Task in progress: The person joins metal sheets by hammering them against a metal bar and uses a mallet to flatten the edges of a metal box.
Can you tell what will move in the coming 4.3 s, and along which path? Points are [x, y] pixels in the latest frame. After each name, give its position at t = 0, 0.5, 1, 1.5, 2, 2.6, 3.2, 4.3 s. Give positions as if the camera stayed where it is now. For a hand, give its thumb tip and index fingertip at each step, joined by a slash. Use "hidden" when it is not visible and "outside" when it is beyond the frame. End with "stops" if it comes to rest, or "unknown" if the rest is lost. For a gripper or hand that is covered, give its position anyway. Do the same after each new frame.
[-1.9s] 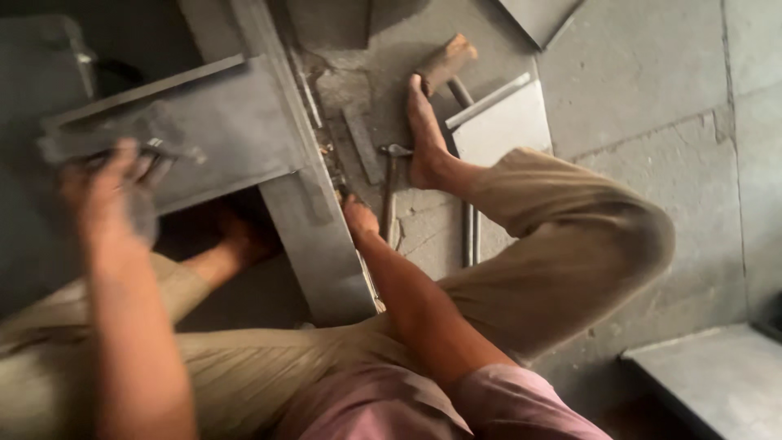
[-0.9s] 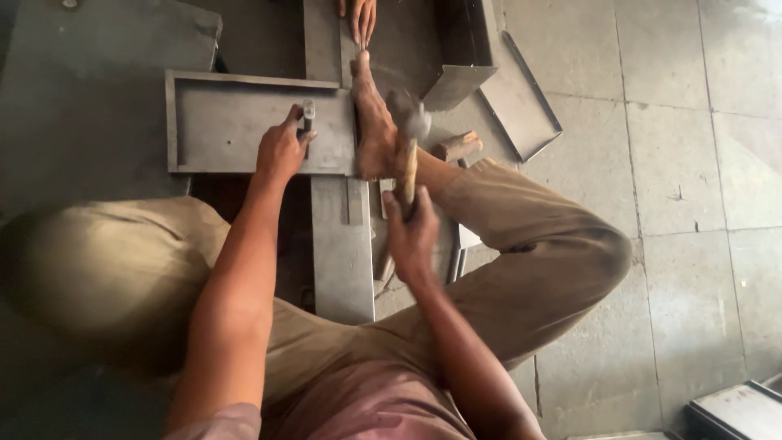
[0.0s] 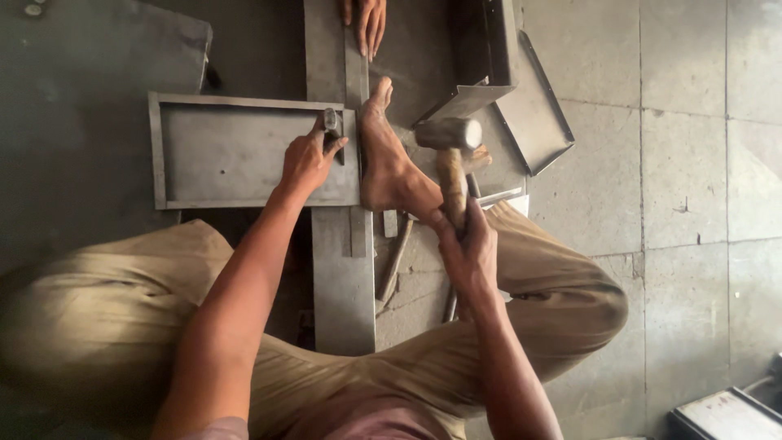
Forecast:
wide flat steel chisel: [332, 130] [333, 128] [339, 123] [349, 128] [336, 137] [340, 153] stops
heavy steel hammer with wooden handle: [453, 183] [436, 173] [598, 66] [394, 154] [453, 139] [550, 144] [680, 152] outside
left hand: [345, 140]/[325, 111] [347, 138]/[326, 109] [351, 133]/[331, 108] [363, 138]/[344, 129] [346, 147]/[329, 121] [351, 165]/[332, 139] stops
right hand: [438, 215]/[450, 214] [423, 209]/[438, 206] [505, 123]/[534, 125] [373, 207]/[387, 169] [436, 186]/[456, 170] [369, 148]/[372, 115] [381, 119]/[362, 119] [339, 146]/[354, 115]

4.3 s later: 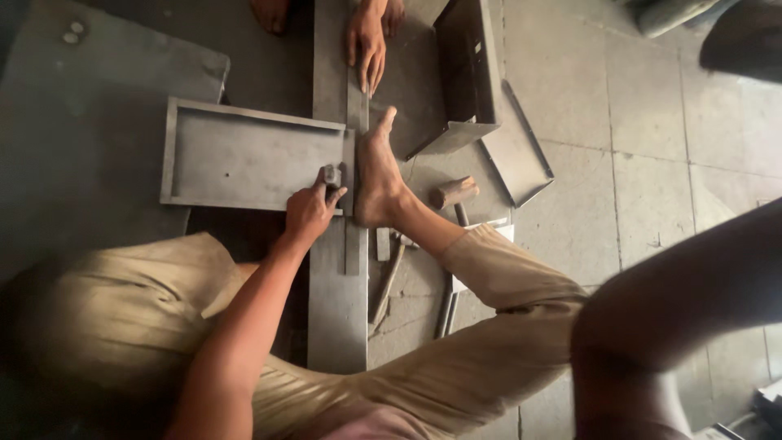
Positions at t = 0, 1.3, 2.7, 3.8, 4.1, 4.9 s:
wide flat steel chisel: [331, 182] [333, 152] [332, 156] [314, 184] [323, 186] [321, 196]
heavy steel hammer with wooden handle: [745, 43] [709, 79] [640, 145] [614, 180] [629, 164] [414, 132]
left hand: [343, 192]/[326, 174] [344, 162]/[330, 139] [339, 171]/[323, 148] [328, 188]/[310, 173] [337, 197]/[320, 173] [335, 202]/[317, 184]
right hand: [341, 171]/[354, 147] [346, 148]/[353, 134] [399, 152]/[410, 141] [617, 151]/[602, 147] [456, 132]/[439, 133] [430, 200]/[439, 183]

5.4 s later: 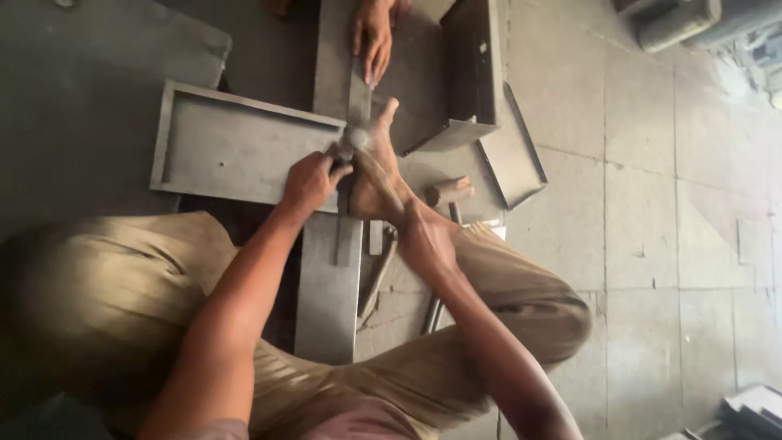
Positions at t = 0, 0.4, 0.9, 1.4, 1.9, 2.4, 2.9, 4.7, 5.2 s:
wide flat steel chisel: [342, 158] [337, 152] [329, 150] [333, 162] [335, 177] [325, 166] [337, 206] stops
heavy steel hammer with wooden handle: [381, 181] [668, 166] [407, 145] [501, 210] [641, 206] [396, 209] [377, 181] hidden hidden
long flat metal bar: [349, 169] [349, 169] [349, 169] [349, 169] [349, 169] [349, 169] [349, 169] [338, 193] [343, 212]
left hand: [350, 166]/[335, 140] [350, 164]/[332, 138] [345, 164]/[331, 143] [342, 174]/[325, 147] [345, 188]/[334, 160] [338, 176]/[321, 166] [261, 113]/[238, 100] outside [292, 160]/[287, 144]
right hand: [405, 208]/[401, 180] [562, 153]/[598, 137] [409, 220]/[417, 209] [388, 179]/[390, 165] [466, 165]/[482, 155] [393, 251]/[412, 242] [374, 199]/[381, 195] [329, 209]/[329, 205] [340, 218]/[340, 220]

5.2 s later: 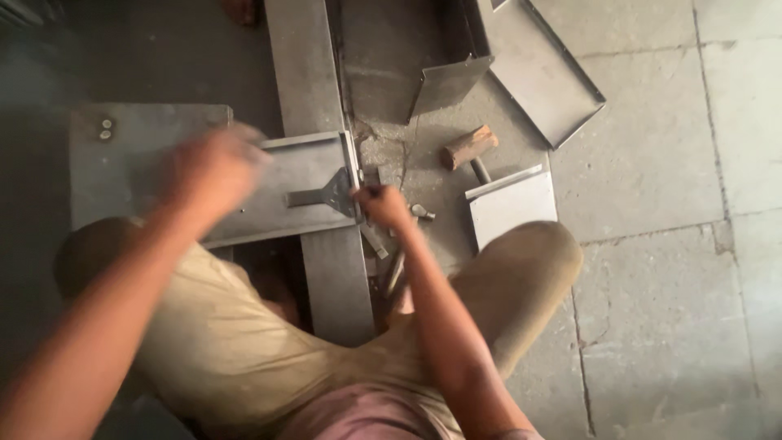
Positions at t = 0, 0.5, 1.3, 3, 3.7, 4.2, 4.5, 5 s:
wide flat steel chisel: [326, 196] [325, 191] [301, 183] [329, 187] [332, 171] [321, 170] [314, 175] [311, 168]
wooden mallet: [474, 155] [467, 142] [561, 89] [656, 117] [567, 170] [468, 157] [415, 23] [359, 47]
left hand: [249, 164]/[245, 150] [304, 207]/[304, 173] [297, 181]/[281, 177] [330, 189]/[306, 191] [330, 172]/[303, 173] [321, 174]/[298, 185] [316, 175]/[293, 187] [313, 172]/[291, 184]
right hand: [358, 196]/[363, 198] [474, 164]/[482, 159] [508, 89]/[526, 80] [566, 188]/[567, 171] [472, 180]/[481, 182] [455, 187]/[457, 191] [402, 114]/[433, 89] [374, 131]/[390, 110]

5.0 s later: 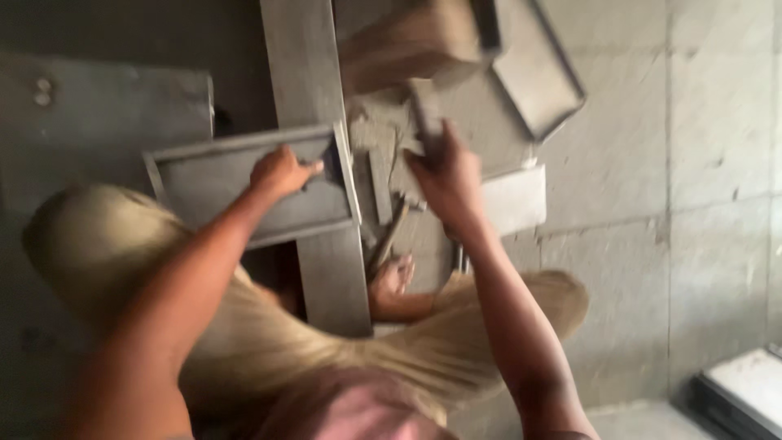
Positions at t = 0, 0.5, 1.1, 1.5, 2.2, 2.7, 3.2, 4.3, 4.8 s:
wide flat steel chisel: [321, 167] [331, 177] [325, 176] [327, 180] [318, 185] [329, 196] [335, 197] [346, 202] [348, 182]
wooden mallet: [418, 79] [406, 186] [389, 233] [407, 201] [416, 144] [427, 208] [449, 185] [455, 160] [437, 156]
left hand: [323, 170]/[297, 180] [334, 177]/[302, 173] [325, 177]/[293, 172] [329, 185]/[301, 185] [328, 189]/[302, 189] [336, 193]/[305, 192] [345, 193]/[320, 195] [349, 201]/[335, 206] [351, 181]/[337, 190]
right hand: [409, 154]/[428, 131] [412, 232]/[426, 223] [413, 256]/[420, 243] [416, 238]/[425, 224] [410, 207]/[425, 180] [432, 240]/[432, 224] [435, 212]/[449, 186] [440, 189]/[449, 173] [432, 186]/[441, 169]

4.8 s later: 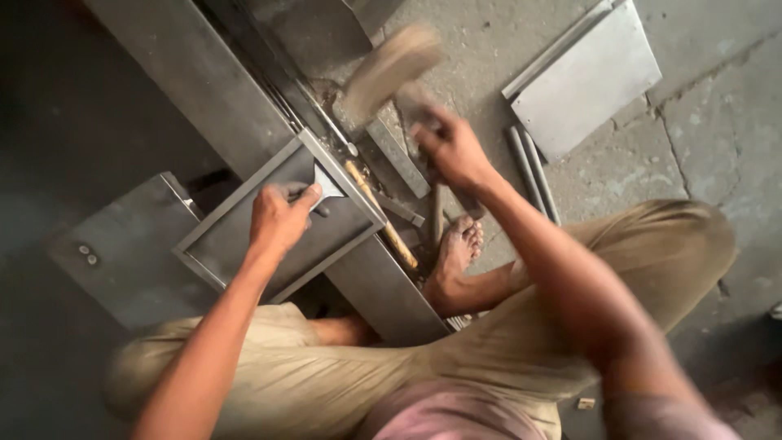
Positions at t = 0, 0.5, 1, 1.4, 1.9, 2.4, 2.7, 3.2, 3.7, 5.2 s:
shallow sheet-metal tray: [279, 224] [279, 224] [279, 224] [279, 224] [279, 224] [279, 224] [279, 224] [279, 224] [279, 224] [200, 218]
wide flat steel chisel: [318, 188] [316, 196] [310, 190] [309, 192] [307, 184] [315, 186] [311, 186] [301, 177] [296, 190] [257, 211]
wooden mallet: [407, 95] [380, 101] [399, 95] [385, 153] [408, 172] outside [397, 168] [353, 163] [162, 166] [397, 154]
left hand: [317, 190]/[312, 201] [314, 195]/[310, 208] [311, 191]/[309, 203] [310, 185]/[305, 196] [307, 176]/[304, 183] [312, 184]/[301, 184] [314, 183]/[300, 184] [305, 174]/[292, 185] [297, 188]/[271, 194] [189, 359]/[205, 360]
right hand: [415, 140]/[422, 106] [390, 150]/[388, 108] [413, 144]/[416, 106] [415, 167]/[407, 132] [437, 194]/[428, 155] [675, 145]/[692, 133] [432, 211]/[436, 190] [396, 209]/[404, 183] [289, 147]/[256, 111] [293, 218]/[291, 185]

